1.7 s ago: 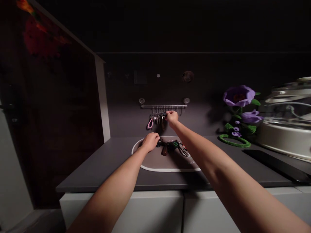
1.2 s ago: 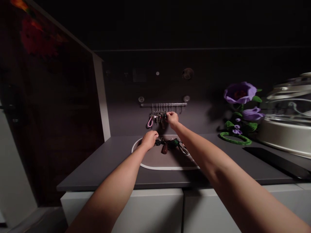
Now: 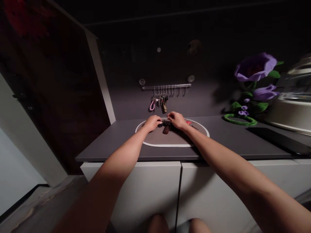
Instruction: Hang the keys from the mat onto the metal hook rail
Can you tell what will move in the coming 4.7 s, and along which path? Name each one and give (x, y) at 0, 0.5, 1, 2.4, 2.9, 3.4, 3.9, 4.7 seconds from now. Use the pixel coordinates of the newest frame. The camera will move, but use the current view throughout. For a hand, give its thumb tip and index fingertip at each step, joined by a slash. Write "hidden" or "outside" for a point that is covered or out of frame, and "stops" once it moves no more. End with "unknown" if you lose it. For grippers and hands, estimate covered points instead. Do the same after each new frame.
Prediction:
keys with brown leather fob: (165, 127) (165, 128) (165, 128) (155, 119) (153, 119) (154, 118) (155, 119) (159, 119)
black-headed keys on ring: hidden hidden hidden (164, 121) (162, 122) (162, 122) (163, 117) (171, 98)
left hand: (162, 122)/(162, 122) (161, 122)/(162, 123) (160, 120)/(160, 121) (149, 108)/(150, 108) (148, 108)/(148, 108) (148, 108)/(149, 109) (151, 109)/(152, 108) (156, 108)/(157, 109)
right hand: (168, 117)/(167, 118) (167, 119)/(165, 119) (167, 119)/(165, 120) (164, 120)/(162, 119) (163, 123)/(161, 122) (163, 121)/(163, 122) (164, 115)/(163, 116) (172, 93)/(171, 93)

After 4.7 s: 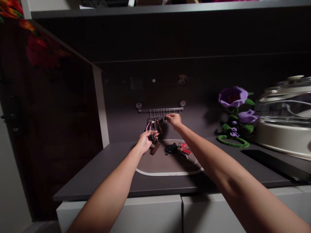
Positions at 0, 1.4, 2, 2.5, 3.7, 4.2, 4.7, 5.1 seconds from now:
keys with brown leather fob: (154, 143) (153, 143) (152, 143) (152, 144) (170, 126) (169, 125) (170, 127) (170, 128)
left hand: (151, 131)/(152, 131) (151, 130)/(153, 130) (152, 129)/(153, 129) (153, 129)/(153, 130) (158, 136)/(158, 137) stops

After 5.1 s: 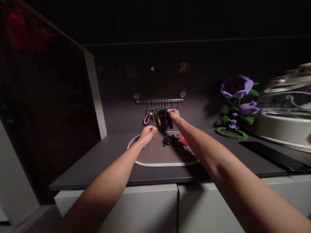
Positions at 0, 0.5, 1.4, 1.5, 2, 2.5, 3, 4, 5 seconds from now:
black and silver keys: (165, 142) (165, 142) (165, 142) (165, 142) (165, 142) (165, 142) (162, 141) (156, 135) (161, 134)
left hand: (157, 128)/(157, 130) (157, 129)/(158, 131) (161, 140)/(160, 136) (162, 142)/(161, 138) (168, 147)/(162, 143) (165, 145)/(162, 143) (161, 142)/(161, 143) (151, 130)/(154, 133) (152, 125)/(153, 125)

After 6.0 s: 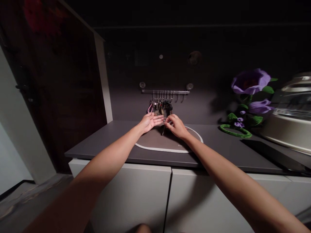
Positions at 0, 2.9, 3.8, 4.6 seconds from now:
black and silver keys: (164, 126) hidden (174, 108) (174, 108)
left hand: (154, 113)/(155, 113) (164, 124)/(163, 126) (174, 131)/(169, 131) (170, 125)/(167, 123)

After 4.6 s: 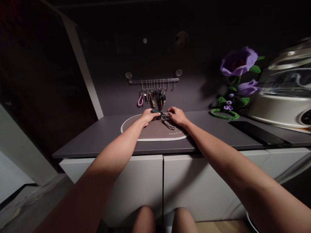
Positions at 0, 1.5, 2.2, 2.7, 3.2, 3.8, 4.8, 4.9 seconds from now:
key bunch with green fob and cord: (162, 116) (158, 110) (162, 111) (168, 108) (169, 101) (170, 94) (170, 97) (171, 98)
left hand: (162, 114)/(158, 113) (157, 104)/(155, 103) (158, 107)/(158, 105) (165, 109)/(162, 110) (160, 108)/(159, 114) (162, 110)/(161, 115) (164, 113)/(164, 116) (165, 115)/(165, 117)
right hand: (169, 113)/(167, 112) (165, 111)/(165, 111) (168, 104)/(168, 106) (171, 97)/(170, 100) unknown

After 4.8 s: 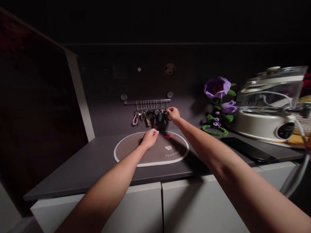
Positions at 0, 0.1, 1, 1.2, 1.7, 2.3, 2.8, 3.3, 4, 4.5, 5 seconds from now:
key with red tag: (168, 137) (168, 137) (168, 137) (169, 136) (169, 136) (169, 136) (169, 132) (170, 130) (173, 115) (169, 112) (170, 114)
left hand: (158, 132)/(158, 135) (159, 134)/(159, 136) (163, 132)/(164, 132) (165, 132)/(166, 131) (166, 134)/(167, 135) (162, 131)/(165, 133) (164, 126)/(166, 128) (166, 124)/(167, 125) (163, 137)/(164, 138) (162, 140)/(163, 140) unknown
right hand: (167, 110)/(166, 111) (169, 112)/(168, 112) (176, 133)/(173, 132) (177, 133)/(174, 132) (176, 133)/(173, 132) (170, 132)/(168, 131) (169, 128)/(167, 128) (170, 126)/(169, 126) (171, 109)/(172, 111) (169, 106)/(169, 107) (170, 112)/(170, 111)

